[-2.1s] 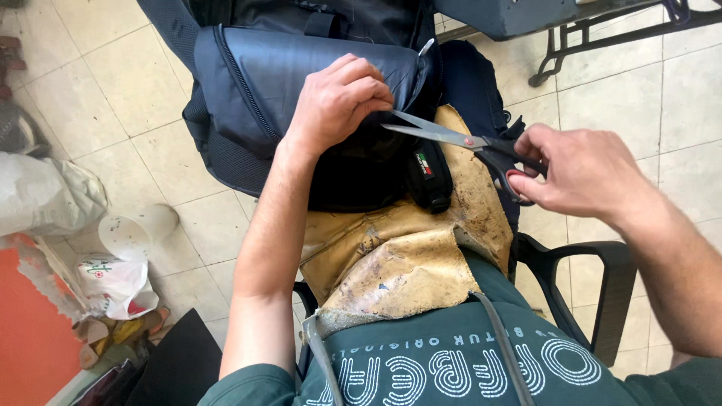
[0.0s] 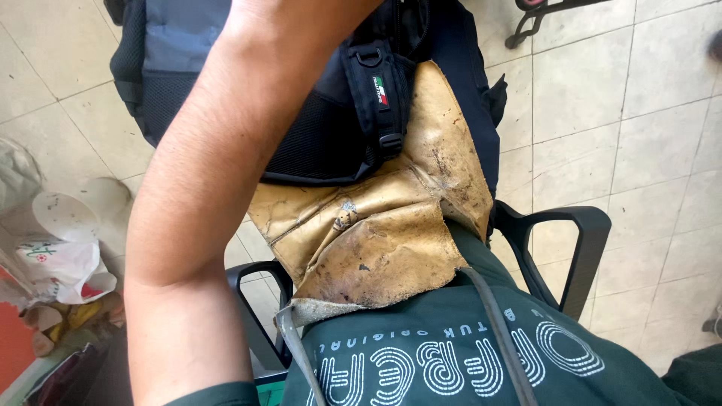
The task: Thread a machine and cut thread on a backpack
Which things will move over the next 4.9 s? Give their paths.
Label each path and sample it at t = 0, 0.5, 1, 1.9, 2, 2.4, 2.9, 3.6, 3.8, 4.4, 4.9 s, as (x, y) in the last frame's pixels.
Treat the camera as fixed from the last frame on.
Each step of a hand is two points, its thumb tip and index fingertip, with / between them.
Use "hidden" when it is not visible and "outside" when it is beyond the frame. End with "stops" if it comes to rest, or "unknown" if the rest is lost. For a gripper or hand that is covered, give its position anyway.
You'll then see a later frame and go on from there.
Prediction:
black and grey backpack: (296, 85) (296, 85) (266, 48) (261, 48) (261, 50) (259, 44) (215, 53) stops

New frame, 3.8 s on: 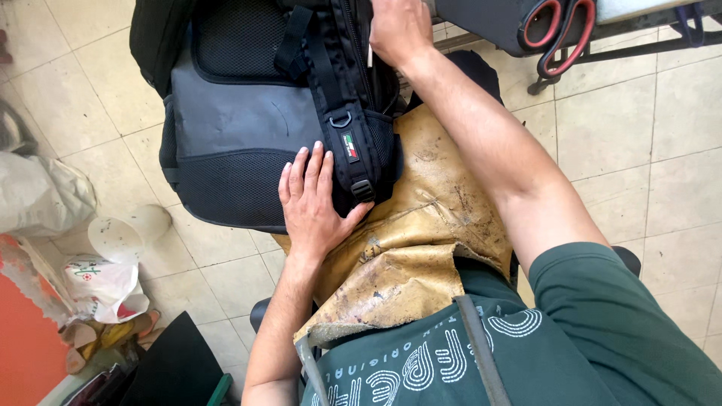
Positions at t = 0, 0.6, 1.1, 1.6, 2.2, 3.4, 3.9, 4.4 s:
thin metal tweezers: hidden hidden hidden (404, 124) (502, 21) hidden hidden hidden
left hand: (370, 200)/(329, 154) (368, 200)/(328, 154) (369, 200)/(327, 153) (290, 123)/(283, 85) outside/(304, 19) outside outside outside
right hand: (386, 8)/(374, 10) (418, 17)/(409, 21) (426, 19)/(429, 13) (424, 122)/(414, 120) (547, 12)/(538, 13) outside outside outside

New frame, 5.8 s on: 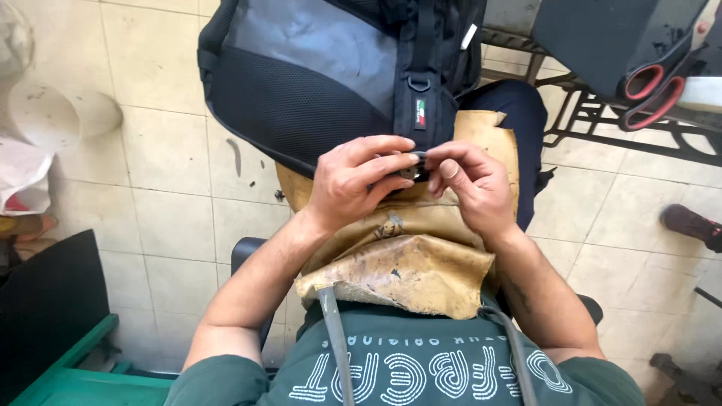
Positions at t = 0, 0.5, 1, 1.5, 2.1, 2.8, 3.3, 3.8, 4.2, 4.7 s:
small metal bobbin: (413, 167) (413, 174) (397, 179) (400, 188) hidden hidden hidden hidden hidden (506, 244)
left hand: (411, 178)/(414, 159) (411, 184)/(414, 172) (402, 181)/(397, 182) (409, 191)/(412, 181) (441, 194)/(442, 185) (492, 156)/(503, 139) unknown
right hand: (445, 158)/(434, 153) (416, 177)/(417, 175) (432, 159)/(436, 151) (712, 18)/(711, 23) (433, 202)/(420, 180) (543, 86)/(523, 99) (506, 57)/(530, 71) (540, 39)/(562, 90) (485, 209)/(498, 221) (515, 249)/(511, 230)

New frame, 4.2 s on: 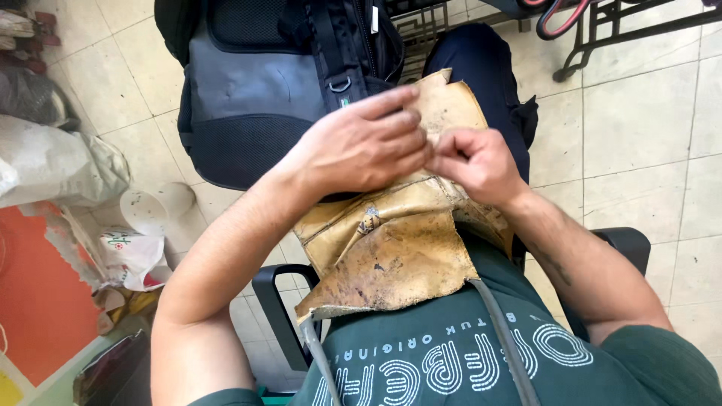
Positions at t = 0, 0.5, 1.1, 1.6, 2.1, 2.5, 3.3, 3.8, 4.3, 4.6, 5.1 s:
small metal bobbin: hidden (478, 190) (452, 217) (444, 230) (439, 241) (435, 243) (430, 250) (436, 224) (441, 217) (446, 232) (443, 214)
left hand: (406, 151)/(428, 147) (412, 198)/(412, 191) (420, 249)/(426, 245) (426, 243)/(427, 235) (424, 252)/(426, 243) (417, 258)/(423, 246) (416, 268)/(420, 255) (426, 245)/(430, 235) (437, 253)/(427, 247) (426, 232)/(417, 229) (439, 235)/(434, 231)
right hand: (424, 163)/(442, 170) (489, 192)/(477, 174) (455, 222)/(450, 207) (456, 227)/(458, 215) (442, 248)/(448, 233) (440, 247)/(439, 243) (429, 253)/(434, 250) (435, 230)/(441, 226) (437, 220)/(443, 221) (449, 237)/(449, 236) (438, 218)/(442, 219)

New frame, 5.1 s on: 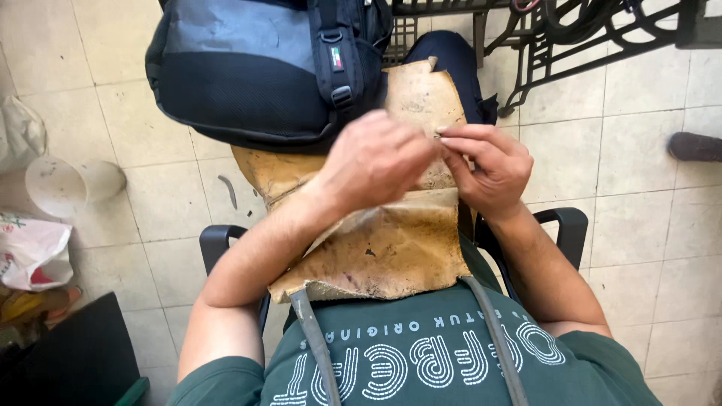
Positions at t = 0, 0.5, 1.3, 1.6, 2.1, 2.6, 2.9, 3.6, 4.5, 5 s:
small metal bobbin: (438, 138) (432, 159) (442, 159) (432, 164) (439, 149) (431, 163) (435, 155) (431, 157) (439, 145) (432, 165)
left hand: (433, 155)/(425, 158) (425, 124)/(418, 121) (424, 144)/(417, 143) (416, 128)/(412, 125) (430, 179)/(422, 184) (421, 141)/(412, 141) (427, 155)/(418, 159) (421, 144)/(415, 147) (434, 176)/(427, 183) (420, 144)/(409, 146)
right hand: (432, 142)/(436, 143) (429, 160)/(432, 164) (438, 163)/(444, 164) (429, 167)/(436, 168) (436, 154)/(444, 154) (433, 165)/(433, 168) (435, 157)/(436, 160) (428, 158)/(433, 162) (437, 149)/(442, 149) (428, 166)/(434, 169)

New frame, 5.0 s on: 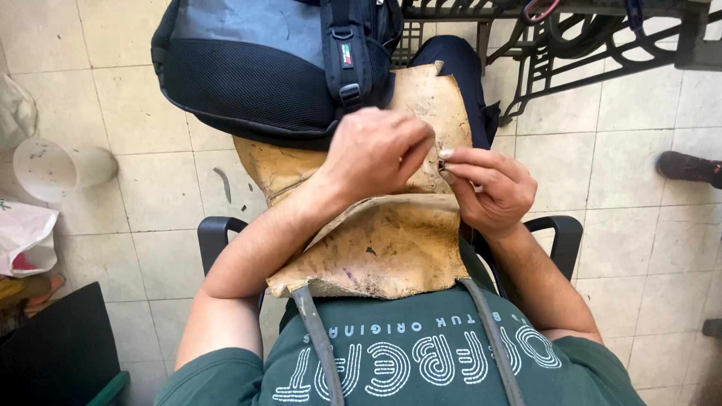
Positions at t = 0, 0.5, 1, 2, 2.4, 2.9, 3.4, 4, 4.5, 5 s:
small metal bobbin: (442, 165) (447, 148) (443, 157) (443, 143) (446, 166) (450, 145) (456, 138) (452, 124) (456, 134) (444, 164)
left hand: (431, 143)/(420, 145) (443, 165)/(433, 174) (435, 148)/(425, 152) (437, 148)/(420, 155) (442, 164)/(447, 159) (449, 154)/(446, 148) (451, 146)/(453, 138) (443, 131)/(429, 132) (439, 177)/(430, 172) (432, 151)/(427, 152)
right hand: (438, 166)/(444, 168) (443, 150)/(450, 154) (443, 158)/(446, 163) (442, 146)/(446, 150) (445, 165)/(451, 164) (449, 152)/(444, 147) (455, 142)/(451, 135) (449, 126)/(455, 121) (457, 139)/(457, 133) (443, 171)/(445, 161)

